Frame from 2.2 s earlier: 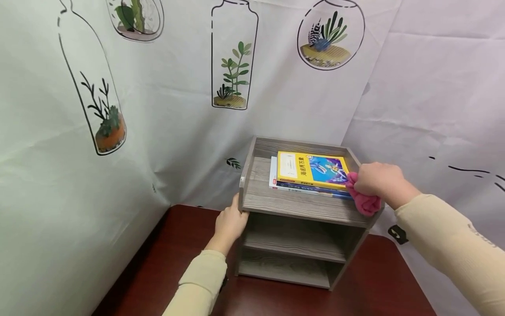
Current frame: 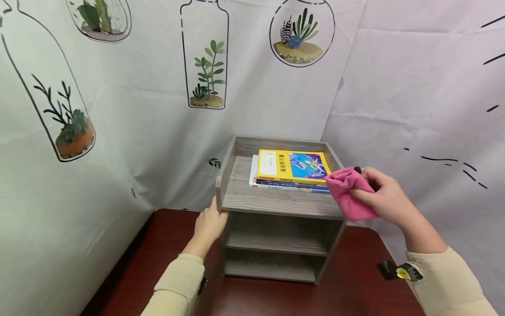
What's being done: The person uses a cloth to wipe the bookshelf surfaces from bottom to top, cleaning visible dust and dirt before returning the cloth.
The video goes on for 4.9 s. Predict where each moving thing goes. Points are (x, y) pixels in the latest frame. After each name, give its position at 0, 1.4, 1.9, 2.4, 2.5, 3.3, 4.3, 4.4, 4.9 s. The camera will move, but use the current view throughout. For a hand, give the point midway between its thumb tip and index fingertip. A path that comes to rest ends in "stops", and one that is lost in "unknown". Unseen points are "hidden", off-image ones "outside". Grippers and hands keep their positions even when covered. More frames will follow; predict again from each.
pink cloth: (350, 193) (383, 202) (377, 205) (373, 214) (372, 215) (363, 227) (352, 238) (352, 239) (349, 244)
right hand: (356, 191) (391, 201) (384, 204) (377, 211) (375, 213) (366, 224) (354, 237) (354, 238) (352, 243)

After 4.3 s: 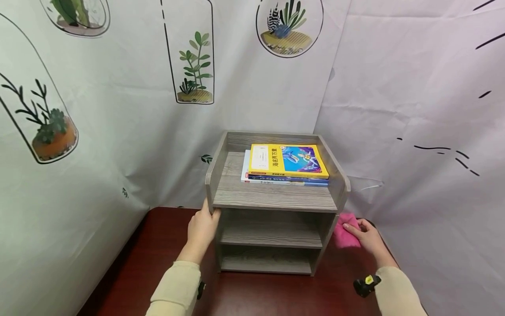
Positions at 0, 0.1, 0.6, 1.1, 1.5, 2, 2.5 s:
pink cloth: (346, 231) (346, 232) (343, 236) (341, 244) (338, 246) (336, 247) (334, 252)
right hand: (348, 230) (348, 230) (346, 235) (345, 244) (343, 246) (344, 246) (342, 251)

